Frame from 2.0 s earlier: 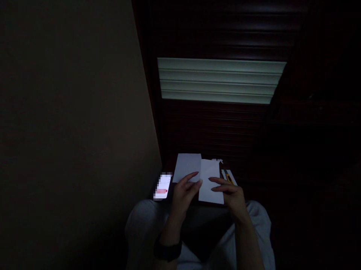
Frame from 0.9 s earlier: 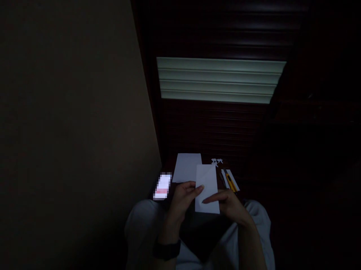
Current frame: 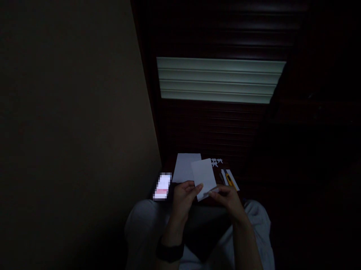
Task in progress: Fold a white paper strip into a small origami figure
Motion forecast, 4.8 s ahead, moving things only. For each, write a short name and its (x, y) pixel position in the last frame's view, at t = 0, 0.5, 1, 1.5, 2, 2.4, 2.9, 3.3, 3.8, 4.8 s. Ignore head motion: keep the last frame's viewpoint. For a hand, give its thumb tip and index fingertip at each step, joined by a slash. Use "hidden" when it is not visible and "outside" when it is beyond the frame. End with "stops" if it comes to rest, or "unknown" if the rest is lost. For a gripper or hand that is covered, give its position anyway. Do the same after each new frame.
white paper strip: (204, 179) (204, 177) (205, 175) (206, 173) (210, 171) (210, 171) (210, 172) (209, 173) (209, 174) (204, 175)
left hand: (202, 186)/(200, 187) (200, 183)/(198, 180) (205, 186)/(203, 183) (204, 184)/(200, 178) (204, 183)/(201, 176) (203, 183)/(199, 176) (204, 183)/(201, 178) (204, 184)/(201, 182) (205, 183)/(204, 182) (205, 186)/(206, 191)
right hand: (211, 194)/(209, 195) (213, 189)/(212, 191) (213, 180)/(212, 182) (216, 179)/(215, 183) (216, 179)/(217, 181) (216, 178)/(218, 175) (216, 179)/(216, 184) (216, 180)/(216, 184) (217, 180)/(215, 182) (217, 178)/(214, 179)

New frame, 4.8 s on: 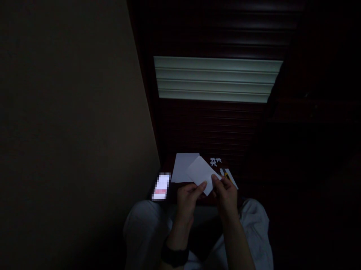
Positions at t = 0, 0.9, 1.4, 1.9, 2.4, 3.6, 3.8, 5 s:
left hand: (205, 186)/(206, 191) (206, 187)/(207, 192) (206, 185)/(207, 186) (208, 186)/(206, 182) (208, 187)/(206, 183) (208, 187)/(207, 191) stops

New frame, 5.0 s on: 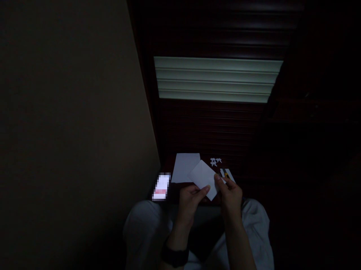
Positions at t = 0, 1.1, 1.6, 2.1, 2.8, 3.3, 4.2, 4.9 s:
white paper strip: (205, 178) (203, 177) (203, 177) (205, 178) (204, 178) (204, 178) (199, 173) (196, 174)
left hand: (208, 188)/(208, 190) (206, 186)/(205, 192) (206, 188)/(207, 190) (208, 189)/(207, 194) (206, 188)/(205, 193) (206, 188)/(206, 194) (202, 184)/(202, 189) (200, 184)/(200, 189)
right hand: (218, 179)/(216, 180) (218, 179)/(216, 184) (218, 180)/(218, 186) (218, 179)/(219, 186) (215, 180)/(218, 191) (218, 178)/(216, 187) (211, 179)/(210, 186) (208, 183)/(209, 190)

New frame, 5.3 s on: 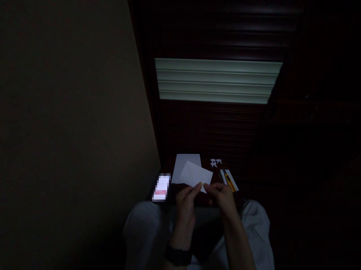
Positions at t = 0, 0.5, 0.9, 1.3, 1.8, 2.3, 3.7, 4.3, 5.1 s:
white paper strip: (196, 175) (194, 176) (190, 174) (188, 174) (187, 173) (191, 173) (196, 185) (201, 195) (203, 197)
left hand: (200, 187)/(200, 190) (199, 186)/(200, 190) (196, 184)/(196, 188) (196, 182)/(196, 183) (195, 181)/(196, 182) (198, 182)/(200, 187) (197, 186)/(191, 173) (200, 187)/(200, 186) (201, 188)/(201, 186)
right hand: (207, 184)/(208, 194) (205, 187)/(204, 193) (204, 188)/(204, 187) (202, 186)/(201, 185) (204, 183)/(201, 184) (205, 183)/(204, 185) (210, 187)/(208, 186) stops

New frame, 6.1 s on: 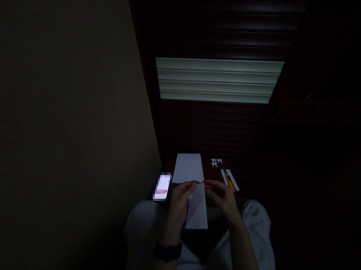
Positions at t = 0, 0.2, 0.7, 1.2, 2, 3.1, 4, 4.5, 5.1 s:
white paper strip: (197, 205) (198, 206) (204, 207) (203, 204) (202, 199) (206, 205) (204, 203) (200, 205) (202, 207)
left hand: (195, 185)/(197, 182) (195, 185)/(197, 182) (199, 188)/(201, 185) (198, 186)/(199, 184) (201, 186)/(204, 185) (205, 189)/(205, 188) (196, 182)/(199, 183) (196, 183)/(198, 183) (197, 185)/(200, 188)
right hand: (209, 190)/(205, 183) (208, 191)/(205, 182) (210, 190)/(206, 186) (210, 188)/(206, 186) (209, 184)/(209, 184) (211, 187)/(213, 182) (209, 188)/(206, 180) (209, 188)/(204, 182) (208, 188)/(205, 185)

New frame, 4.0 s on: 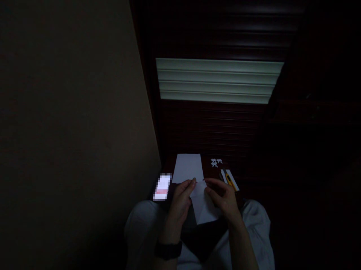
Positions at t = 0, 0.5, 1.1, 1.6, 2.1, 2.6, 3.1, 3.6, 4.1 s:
white paper strip: (204, 203) (200, 205) (202, 207) (202, 208) (203, 199) (205, 196) (205, 196) (206, 202) (206, 204)
left hand: (196, 182)/(199, 183) (196, 183)/(198, 184) (197, 185)/(200, 188) (198, 185)/(200, 188) (198, 184)/(200, 184) (199, 184)/(201, 184) (200, 184)/(202, 184) (201, 185)/(202, 185) (204, 187)/(204, 185)
right hand: (209, 188)/(206, 181) (209, 189)/(204, 182) (208, 189)/(205, 186) (210, 187)/(207, 187) (208, 184)/(207, 184) (209, 183)/(208, 182) (210, 182)/(210, 183) (216, 179)/(212, 184) (212, 182)/(211, 186)

